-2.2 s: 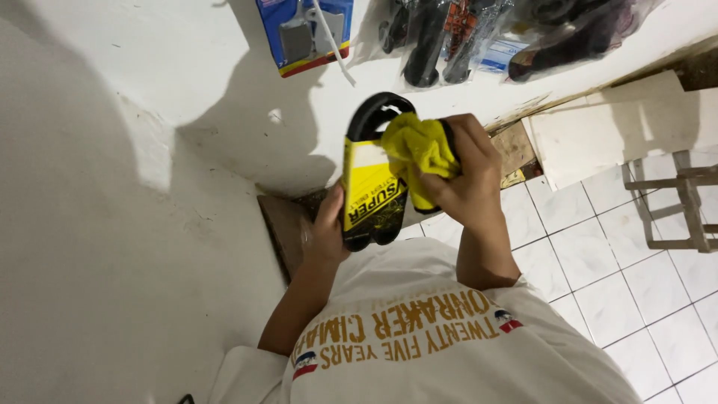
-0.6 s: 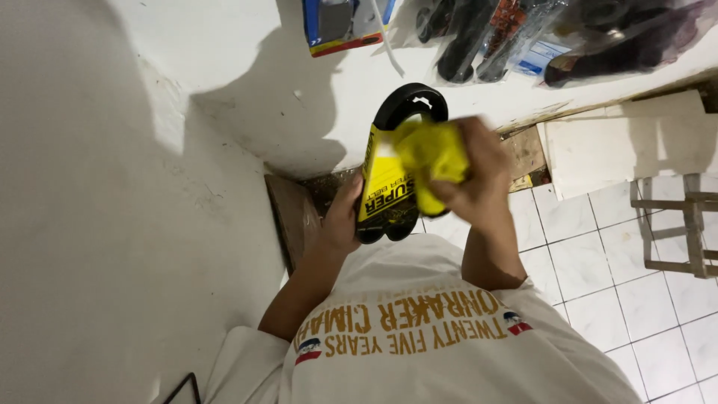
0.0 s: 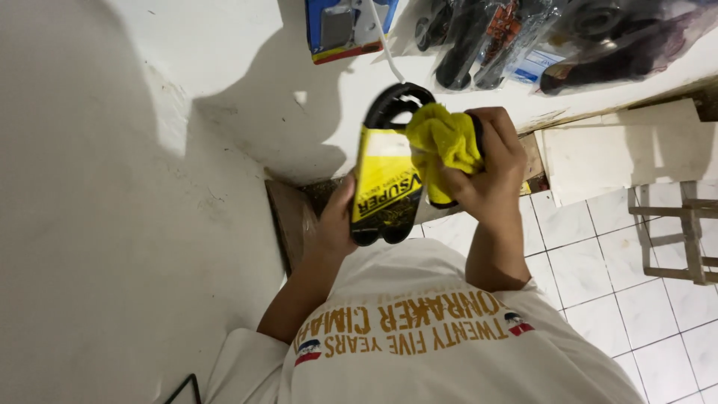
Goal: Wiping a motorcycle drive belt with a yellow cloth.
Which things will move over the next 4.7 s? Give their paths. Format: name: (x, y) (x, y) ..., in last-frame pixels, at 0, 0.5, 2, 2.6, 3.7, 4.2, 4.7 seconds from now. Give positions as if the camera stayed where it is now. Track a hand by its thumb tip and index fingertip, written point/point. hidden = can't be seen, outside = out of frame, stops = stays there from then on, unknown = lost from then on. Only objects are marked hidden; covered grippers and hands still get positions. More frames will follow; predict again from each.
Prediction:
black drive belt in yellow sleeve: (392, 166) (386, 160) (371, 152) stops
yellow cloth: (444, 148) (439, 159) (402, 194) (376, 229) (400, 185) (397, 203) (386, 216)
left hand: (347, 174)/(380, 158) (343, 172)/(374, 152) (330, 165)/(357, 146) (335, 165)/(360, 147) (329, 163)/(360, 149) (332, 164)/(369, 152) (336, 163)/(369, 149)
right hand: (438, 162)/(455, 125) (435, 172)/(447, 132) (417, 204)/(407, 168) (389, 231)/(375, 204) (407, 202)/(399, 165) (406, 206)/(390, 174) (397, 218)/(382, 191)

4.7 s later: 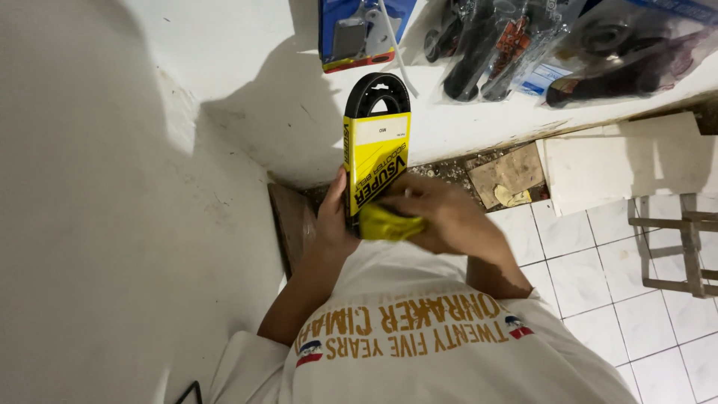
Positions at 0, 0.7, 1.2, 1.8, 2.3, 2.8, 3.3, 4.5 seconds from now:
black drive belt in yellow sleeve: (377, 157) (389, 163) (382, 159) (381, 161) (384, 159) (390, 165) (386, 163) (397, 168)
yellow cloth: (389, 223) (402, 190) (392, 222) (383, 206) (396, 192) (413, 185) (429, 175) (401, 195)
left hand: (340, 169)/(374, 156) (350, 176)/(379, 163) (343, 175)/(372, 160) (342, 177)/(371, 164) (343, 175)/(374, 164) (346, 179)/(378, 164) (345, 176)/(376, 162) (355, 179)/(386, 164)
right hand: (400, 225)/(386, 198) (403, 208)/(398, 171) (405, 235)/(388, 201) (389, 217)/(390, 189) (402, 212)/(399, 178) (409, 204)/(415, 166) (428, 194)/(432, 157) (409, 213)/(404, 174)

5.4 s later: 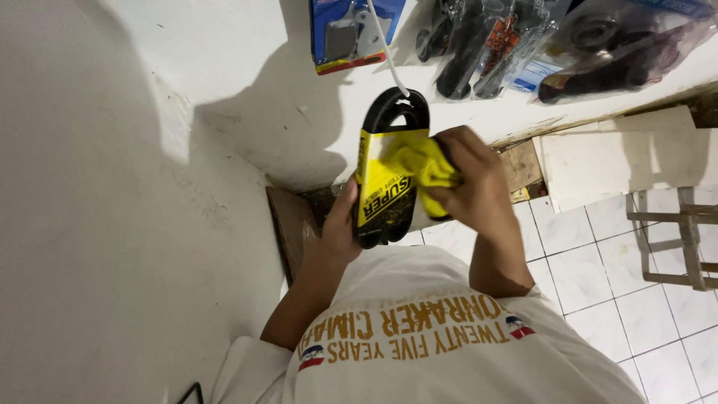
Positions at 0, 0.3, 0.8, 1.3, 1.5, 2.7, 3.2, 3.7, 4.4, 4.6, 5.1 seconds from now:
black drive belt in yellow sleeve: (393, 168) (391, 167) (394, 169) (390, 170) (370, 159) (390, 168) (386, 169) (389, 169) (392, 174) stops
yellow cloth: (425, 168) (383, 207) (400, 184) (414, 167) (403, 193) (393, 177) (392, 173) (385, 175) (421, 171) (382, 186) (413, 155)
left hand: (350, 181)/(378, 163) (350, 179)/(381, 168) (354, 183)/(388, 168) (348, 184)/(380, 170) (334, 177)/(365, 164) (349, 184)/(381, 181) (348, 183)/(379, 168) (349, 185)/(380, 176) (354, 189)/(381, 174) stops
right hand: (424, 189)/(424, 151) (394, 218)/(390, 181) (398, 200)/(403, 158) (407, 183)/(417, 144) (407, 204)/(410, 164) (392, 194)/(399, 151) (391, 189)/(398, 148) (383, 189)/(393, 149) (411, 182)/(423, 141) (385, 197)/(392, 157) (402, 174)/(414, 136)

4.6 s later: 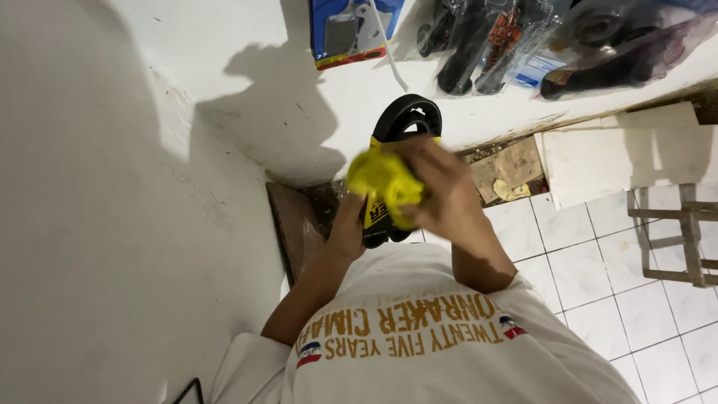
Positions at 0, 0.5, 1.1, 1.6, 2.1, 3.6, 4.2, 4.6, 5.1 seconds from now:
black drive belt in yellow sleeve: (399, 172) (396, 172) (394, 173) (390, 170) (390, 169) (385, 167) (383, 170) (398, 177) (399, 176)
yellow cloth: (385, 183) (417, 151) (427, 156) (426, 165) (420, 172) (434, 161) (452, 155) (470, 133) (422, 165)
left hand: (357, 190)/(380, 176) (357, 187)/(385, 173) (356, 187)/(383, 174) (352, 183)/(383, 169) (349, 185)/(380, 170) (345, 183)/(373, 164) (339, 187)/(370, 170) (357, 191)/(390, 180) (359, 191)/(385, 176)
right hand: (388, 194)/(395, 153) (405, 171)/(418, 132) (420, 166)/(435, 126) (419, 171)/(432, 136) (414, 180)/(427, 144) (433, 174)/(444, 139) (448, 168)/(459, 134) (455, 153)/(478, 122) (415, 176)/(430, 140)

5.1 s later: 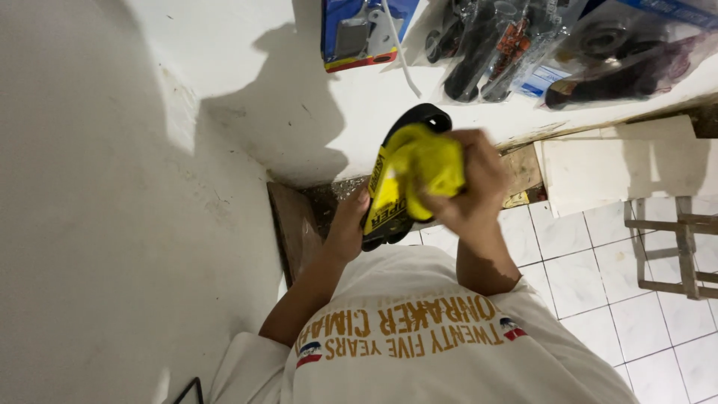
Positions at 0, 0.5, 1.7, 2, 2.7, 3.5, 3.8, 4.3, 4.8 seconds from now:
black drive belt in yellow sleeve: (403, 178) (386, 172) (402, 182) (407, 183) (393, 177) (399, 171) (397, 186) (389, 174) (397, 172)
yellow cloth: (427, 167) (454, 165) (475, 158) (418, 179) (467, 154) (383, 201) (456, 150) (487, 160) (369, 215)
left hand: (362, 192)/(389, 178) (343, 187)/(378, 173) (360, 194)/(391, 185) (369, 195)/(393, 181) (349, 193)/(378, 179) (367, 194)/(378, 181) (364, 199)/(379, 177) (344, 191)/(371, 183) (359, 199)/(374, 187)
right hand: (420, 179)/(436, 143) (453, 172)/(462, 142) (471, 165)/(487, 141) (418, 193)/(434, 159) (464, 163)/(479, 134) (386, 205)/(400, 169) (445, 170)/(467, 131) (473, 167)/(493, 140) (367, 222)/(378, 193)

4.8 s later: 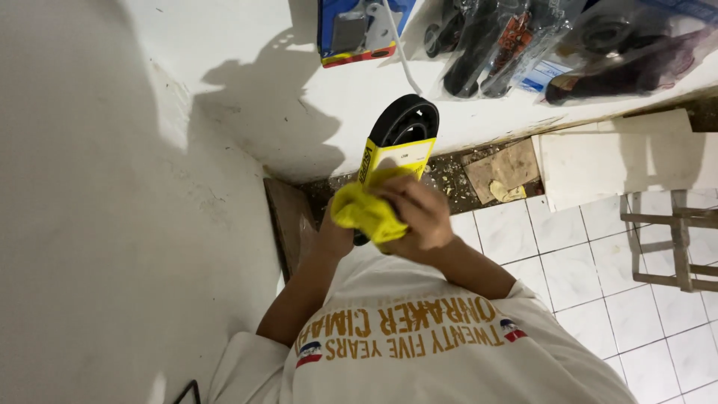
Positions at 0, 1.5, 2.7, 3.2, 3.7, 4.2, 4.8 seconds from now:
black drive belt in yellow sleeve: (395, 169) (386, 166) (363, 153) (359, 146) (346, 143) (331, 140) (327, 143)
yellow cloth: (367, 214) (392, 192) (359, 245) (369, 230) (364, 238) (373, 220) (382, 211)
left hand: (356, 197)/(371, 185) (347, 184)/(377, 172) (322, 174)/(358, 160) (325, 172)/(353, 157) (314, 170)/(347, 156) (303, 175)/(336, 152) (299, 174)/(332, 148)
right hand: (365, 222)/(376, 192) (378, 204)/(401, 170) (365, 238)/(367, 214) (376, 228)/(380, 198) (375, 239)/(371, 209) (371, 225)/(381, 194) (375, 211)/(393, 184)

